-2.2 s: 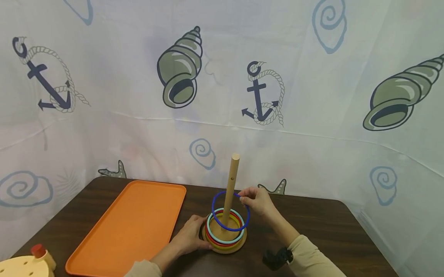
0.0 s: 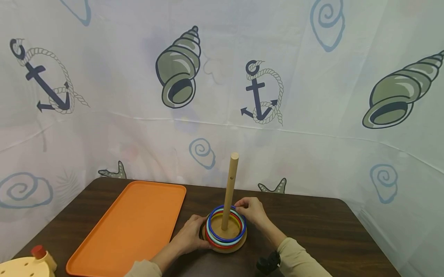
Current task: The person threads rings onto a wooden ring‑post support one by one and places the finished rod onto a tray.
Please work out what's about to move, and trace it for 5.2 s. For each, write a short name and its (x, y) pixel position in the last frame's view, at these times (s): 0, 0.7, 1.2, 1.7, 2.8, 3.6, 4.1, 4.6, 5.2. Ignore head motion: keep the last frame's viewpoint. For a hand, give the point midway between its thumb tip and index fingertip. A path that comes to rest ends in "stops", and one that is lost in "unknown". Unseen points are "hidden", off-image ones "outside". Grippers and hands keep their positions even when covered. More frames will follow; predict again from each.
dark blue plastic ring: (226, 224) (226, 224) (226, 224) (226, 224) (226, 224) (231, 224) (236, 222) (241, 218) (243, 217)
wooden ring post with stacked colored rings: (226, 217) (226, 217) (226, 217) (226, 217) (225, 217) (232, 216) (237, 214) (241, 210) (243, 209)
orange plastic tray: (132, 225) (132, 225) (132, 225) (132, 225) (132, 225) (132, 225) (136, 227) (157, 228) (206, 230)
left hand: (206, 233) (206, 232) (205, 233) (203, 231) (150, 192) (109, 202) (105, 210) (121, 213) (169, 218)
right hand: (230, 208) (230, 208) (232, 207) (234, 201) (220, 201) (228, 200) (234, 198) (238, 194) (240, 193)

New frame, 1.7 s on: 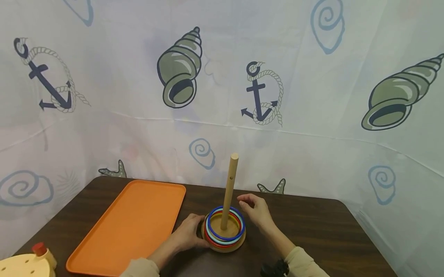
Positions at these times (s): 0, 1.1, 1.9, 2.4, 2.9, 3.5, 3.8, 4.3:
dark blue plastic ring: (225, 223) (225, 223) (231, 223) (236, 222) (240, 218) (242, 216) (242, 219) hidden
wooden ring post with stacked colored rings: (225, 216) (225, 217) (231, 215) (236, 214) (241, 210) (243, 209) (242, 212) hidden
orange plastic tray: (132, 225) (132, 225) (132, 225) (136, 226) (157, 227) (206, 229) (224, 231) hidden
left hand: (203, 230) (151, 191) (109, 200) (106, 208) (121, 212) (169, 217) (186, 219) unknown
right hand: (233, 201) (220, 200) (228, 200) (234, 198) (238, 193) stops

